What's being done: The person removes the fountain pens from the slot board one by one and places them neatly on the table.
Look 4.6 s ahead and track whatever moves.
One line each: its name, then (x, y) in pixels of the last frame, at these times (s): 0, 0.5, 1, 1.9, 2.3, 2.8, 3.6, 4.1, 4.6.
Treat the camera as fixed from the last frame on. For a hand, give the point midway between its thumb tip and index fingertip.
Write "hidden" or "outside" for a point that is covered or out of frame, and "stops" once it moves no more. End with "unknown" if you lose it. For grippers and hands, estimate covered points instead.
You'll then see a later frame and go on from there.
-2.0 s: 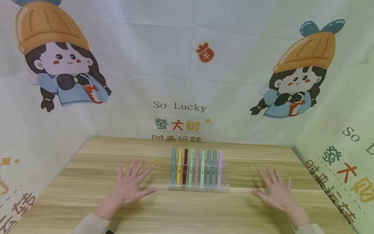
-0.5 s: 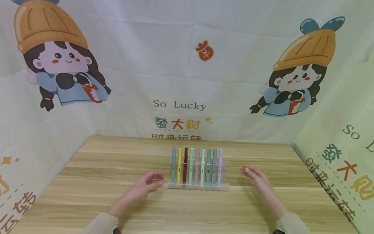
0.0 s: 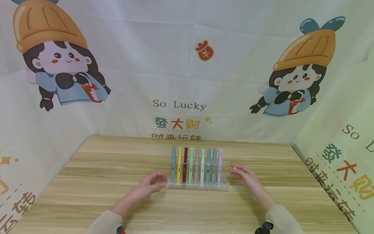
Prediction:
lilac fountain pen: (220, 166) (220, 166) (220, 166) (219, 166) (218, 166) (222, 163) (235, 164) (239, 170) (239, 178)
right hand: (225, 163) (215, 165) (214, 164) (213, 164) (213, 163) (217, 158) (228, 156) (232, 163) (231, 170)

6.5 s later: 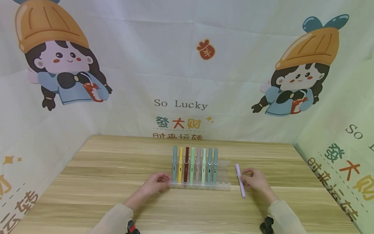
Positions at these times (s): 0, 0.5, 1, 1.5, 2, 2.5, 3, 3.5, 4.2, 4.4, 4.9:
gray-blue fountain pen: (216, 166) (216, 166) (216, 166) (216, 166) (215, 166) (215, 165) (219, 161) (230, 160) (245, 164) (247, 165) (250, 171)
right hand: (234, 171) (228, 169) (219, 167) (211, 165) (210, 164) (210, 164) (213, 158) (224, 156) (237, 159) (240, 161) (242, 165)

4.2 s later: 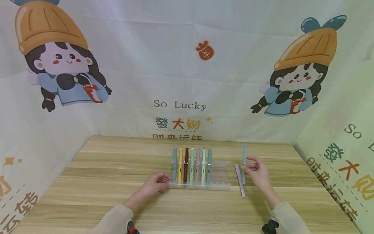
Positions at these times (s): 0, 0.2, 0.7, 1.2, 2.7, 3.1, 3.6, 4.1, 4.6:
gray-blue fountain pen: (244, 164) (246, 166) (249, 171) (248, 178) (246, 180) stops
right hand: (237, 159) (239, 161) (242, 166) (239, 171) (238, 173) (237, 167) (225, 165) (215, 165) (208, 165)

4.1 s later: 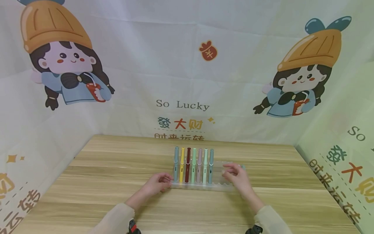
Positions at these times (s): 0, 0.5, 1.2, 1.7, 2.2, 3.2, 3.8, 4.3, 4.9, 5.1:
gray-blue fountain pen: (211, 166) (211, 166) (211, 166) (211, 166) (213, 164) (235, 163) (248, 168) (256, 171) (257, 179) (256, 181)
right hand: (217, 166) (209, 165) (206, 164) (206, 164) (208, 160) (228, 159) (241, 162) (248, 165) (248, 172) (247, 174)

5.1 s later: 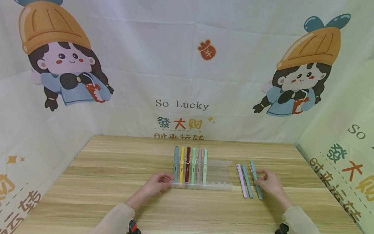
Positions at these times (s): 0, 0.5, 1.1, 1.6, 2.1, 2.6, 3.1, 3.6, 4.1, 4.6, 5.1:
right hand: (247, 173) (245, 175) (244, 174) (245, 173) (241, 169) (229, 166) (216, 165) (208, 164) (203, 164) stops

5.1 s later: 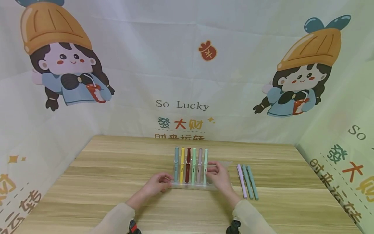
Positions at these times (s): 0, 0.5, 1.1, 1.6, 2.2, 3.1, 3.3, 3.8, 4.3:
pale mint fountain pen: (206, 166) (208, 164) (215, 162) (224, 162) (239, 165) (258, 172) (260, 174) (260, 180) (259, 182)
right hand: (201, 164) (203, 161) (210, 159) (218, 159) (231, 161) (249, 167) (251, 169) (252, 173) (250, 175)

